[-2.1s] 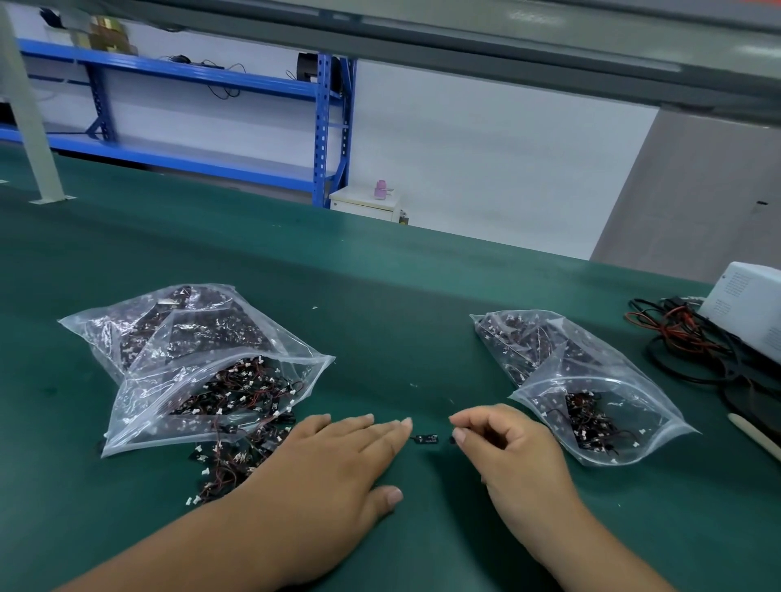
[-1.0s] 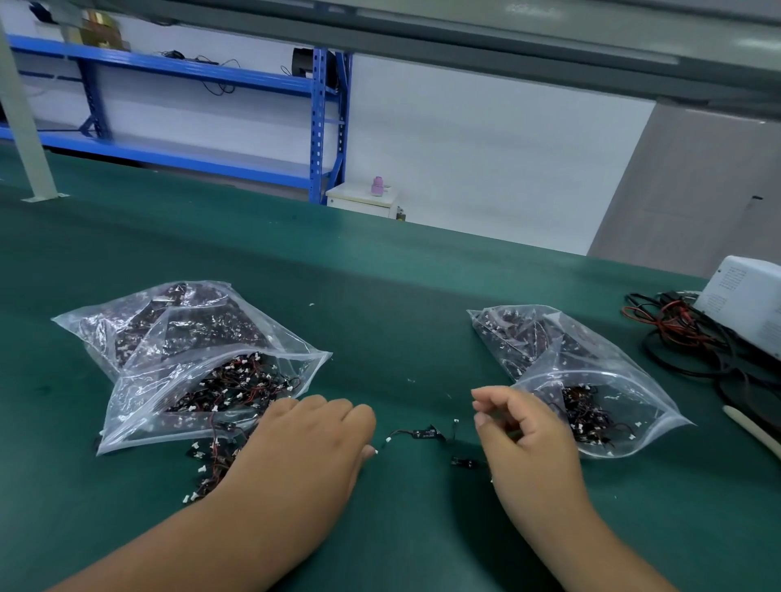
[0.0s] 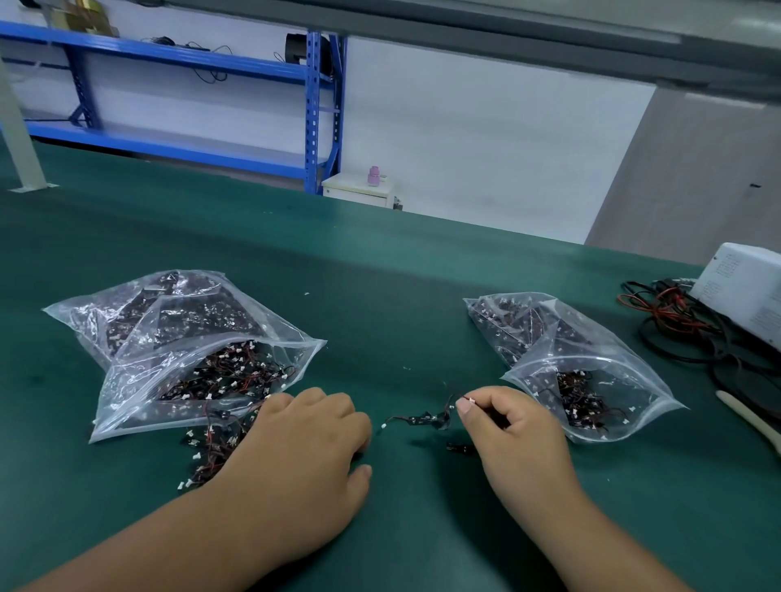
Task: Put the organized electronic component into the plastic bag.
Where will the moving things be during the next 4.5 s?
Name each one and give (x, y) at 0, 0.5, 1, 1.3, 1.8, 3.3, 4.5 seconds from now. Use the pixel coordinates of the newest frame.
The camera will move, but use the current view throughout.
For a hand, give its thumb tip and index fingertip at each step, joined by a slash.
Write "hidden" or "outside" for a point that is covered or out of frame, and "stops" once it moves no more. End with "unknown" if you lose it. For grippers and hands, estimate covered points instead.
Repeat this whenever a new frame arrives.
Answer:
black component with thin wire: hidden hidden hidden (367, 463) (375, 459) (405, 462) (395, 458)
left hand: (378, 461)/(361, 442) (355, 453)/(341, 440) (350, 447)/(341, 443) (354, 474)/(351, 468) (357, 471)/(359, 463) (391, 448)/(394, 448) (398, 460)/(374, 458)
right hand: (459, 404)/(456, 414) (469, 394)/(466, 409) (471, 446)/(455, 421) (447, 446)/(440, 425) (464, 439)/(448, 398) (418, 474)/(428, 480) (479, 428)/(487, 438)

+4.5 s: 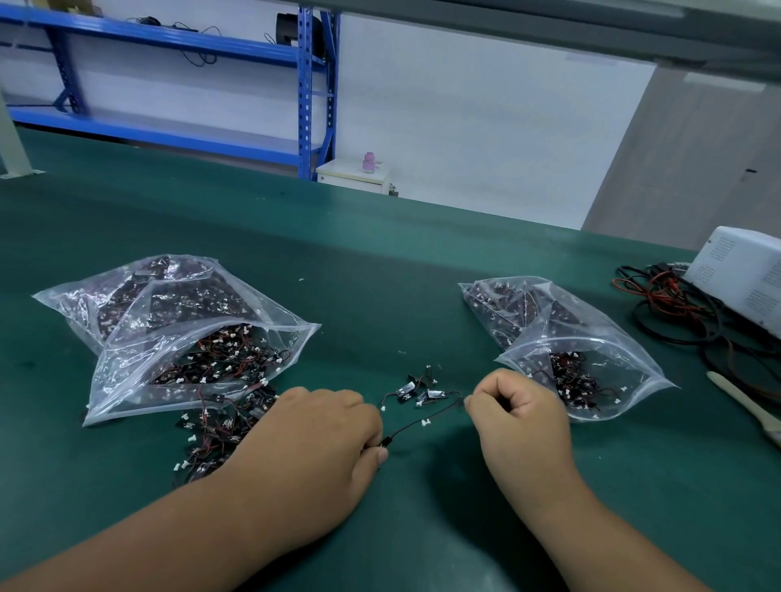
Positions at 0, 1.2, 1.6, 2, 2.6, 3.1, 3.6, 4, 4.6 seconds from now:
black component with thin wire: (390, 438) (393, 449) (381, 435) (382, 434) (382, 434) (375, 431) hidden hidden hidden
left hand: (392, 439)/(369, 438) (330, 430)/(316, 420) (316, 424)/(329, 422) (335, 443)/(325, 426) (321, 418)/(334, 414) (338, 449)/(354, 440) (360, 447)/(380, 438) (374, 431)/(377, 428) (373, 447)/(382, 442)
right hand: (473, 408)/(481, 418) (415, 444)/(457, 448) (394, 453)/(391, 452) (482, 414)/(455, 386) (422, 443)/(414, 436) (412, 429)/(401, 407) (426, 420)/(454, 446) (464, 400)/(492, 426) (396, 455)/(396, 451)

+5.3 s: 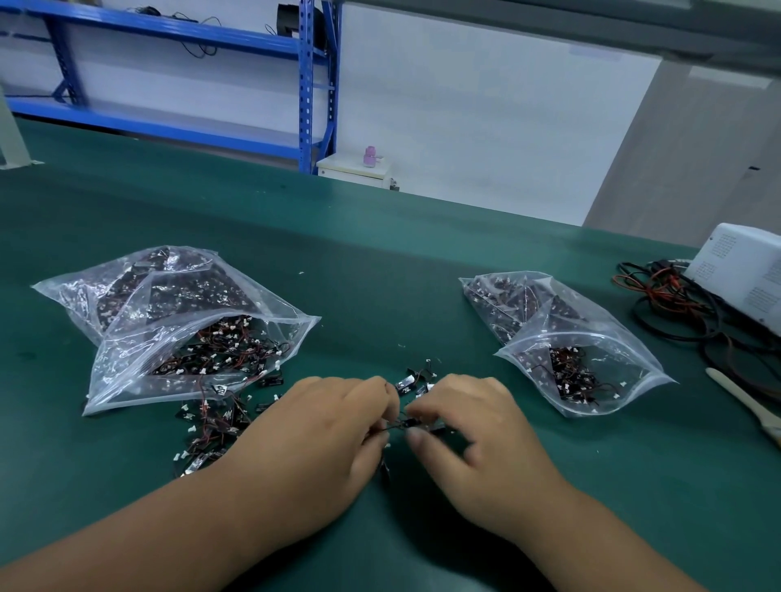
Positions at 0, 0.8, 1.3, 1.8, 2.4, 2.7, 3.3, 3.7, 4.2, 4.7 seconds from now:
small bunch of black wired components: (415, 383) (415, 383) (415, 383) (415, 383) (415, 383) (415, 383) (415, 383) (415, 383) (415, 383) (401, 429)
left hand: (384, 443)/(390, 428) (391, 436)/(385, 437) (385, 425)/(394, 421) (380, 427)/(377, 397) (395, 463)/(401, 436) (384, 430)/(372, 414) (370, 417)/(356, 413) (337, 402)/(321, 381) (338, 401)/(322, 388) (352, 411)/(325, 402)
right hand: (410, 429)/(409, 426) (469, 404)/(453, 388) (429, 406)/(437, 421) (447, 412)/(445, 401) (465, 411)/(448, 400) (447, 416)/(439, 397) (438, 409)/(440, 388) (447, 414)/(427, 355) (454, 429)/(446, 340) (376, 480)/(394, 356)

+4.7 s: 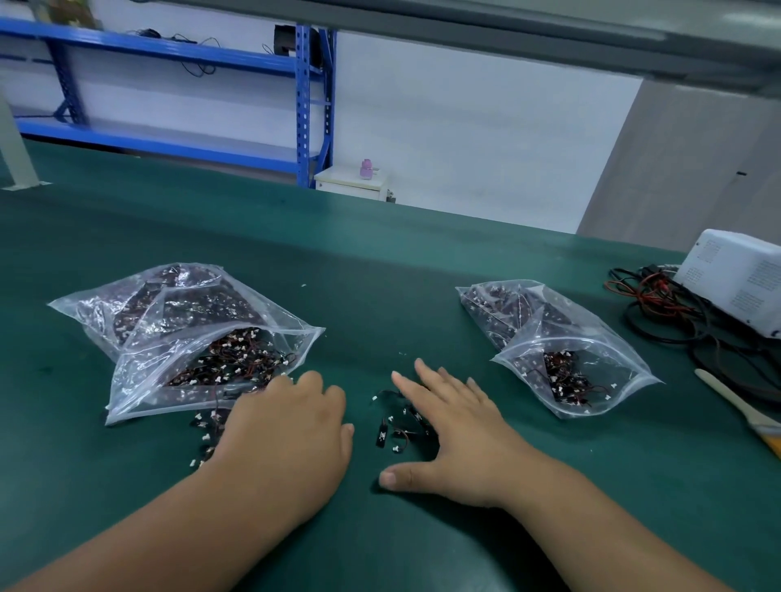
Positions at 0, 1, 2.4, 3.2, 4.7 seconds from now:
small bunch of black wired components: (405, 427) (467, 411) (545, 375) hidden hidden
left hand: (357, 417)/(331, 409) (354, 424)/(341, 421) (359, 428)/(342, 413) (391, 433)/(363, 425) (380, 367)/(386, 369)
right hand: (381, 481)/(395, 364) (454, 396)/(474, 412) (529, 368)/(524, 379) (418, 430)/(416, 434) (379, 431)/(358, 406)

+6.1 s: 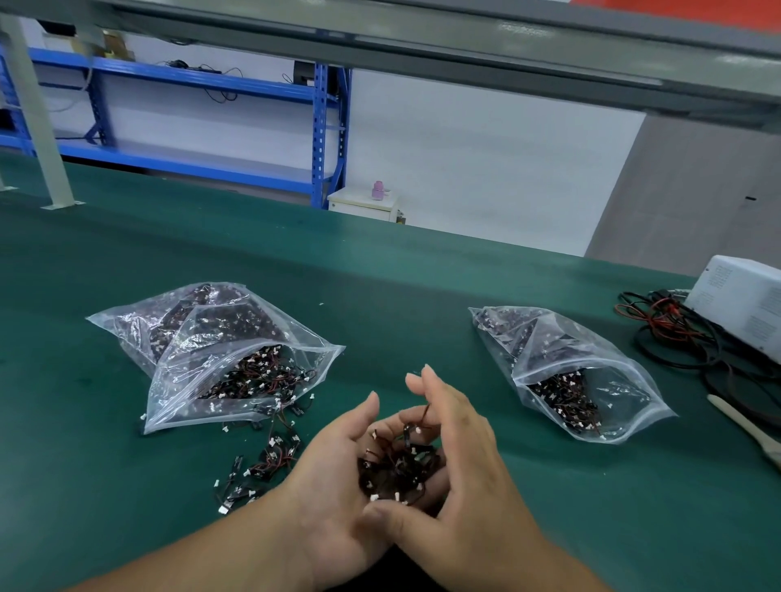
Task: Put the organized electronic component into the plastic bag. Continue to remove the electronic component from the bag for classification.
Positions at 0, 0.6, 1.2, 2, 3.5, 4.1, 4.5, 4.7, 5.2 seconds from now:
tangled handful of red-and-black wired components: (398, 465) (394, 478) (393, 491) (387, 479) (388, 487) (393, 487) (396, 481) stops
black component with thin wire: hidden hidden (442, 424) (478, 441) (455, 382) stops
black component with thin wire: hidden hidden hidden hidden (423, 435) (445, 404) hidden hidden hidden
left hand: (381, 392)/(431, 425) (411, 414)/(442, 431) (431, 443)/(438, 436) (414, 431)/(414, 444) (422, 444)/(425, 435) (415, 465)/(429, 435) (409, 425)/(432, 428) (398, 410)/(422, 418) (398, 411)/(428, 412)
right hand: (364, 516)/(423, 366) (415, 441)/(396, 414) (427, 434)/(430, 422) (463, 436)/(439, 417) (439, 443)/(409, 431) (447, 422)/(438, 408) (426, 448)/(428, 438) (429, 442)/(435, 434) (414, 453)/(434, 418)

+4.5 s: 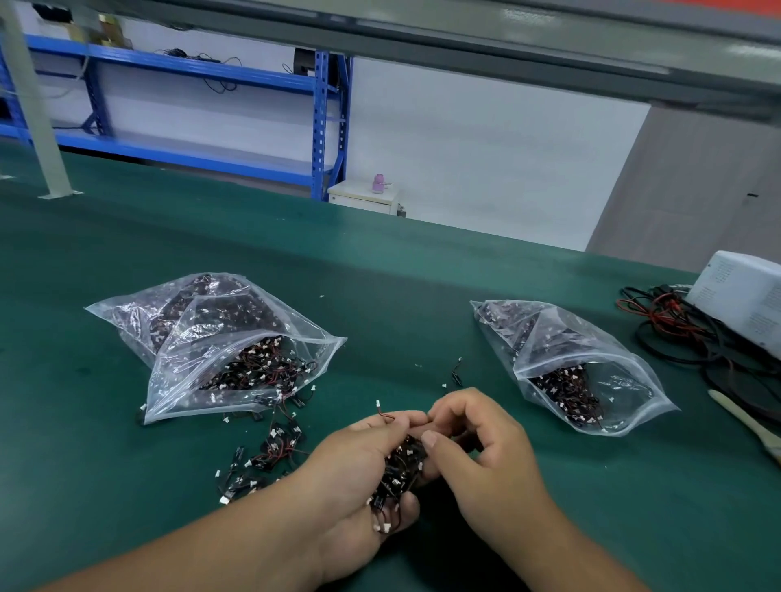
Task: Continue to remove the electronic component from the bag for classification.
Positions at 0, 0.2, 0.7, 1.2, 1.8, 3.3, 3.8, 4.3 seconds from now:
tangled handful of red-and-black wired components: (398, 472) (395, 467) (394, 472) (387, 461) (388, 464) (387, 456) (372, 456) (397, 450)
left hand: (411, 417)/(434, 420) (401, 402)/(425, 410) (400, 403)/(430, 404) (408, 408)/(428, 403) (422, 423)/(439, 403) (393, 421)/(408, 407) (392, 397)/(405, 394) (406, 428)/(415, 406)
right hand: (429, 439)/(430, 430) (431, 434)/(438, 426) (416, 445)/(436, 410) (432, 468)/(420, 411) (409, 437)/(402, 438) (476, 393)/(472, 389) (388, 475)/(378, 463) (416, 429)/(416, 426)

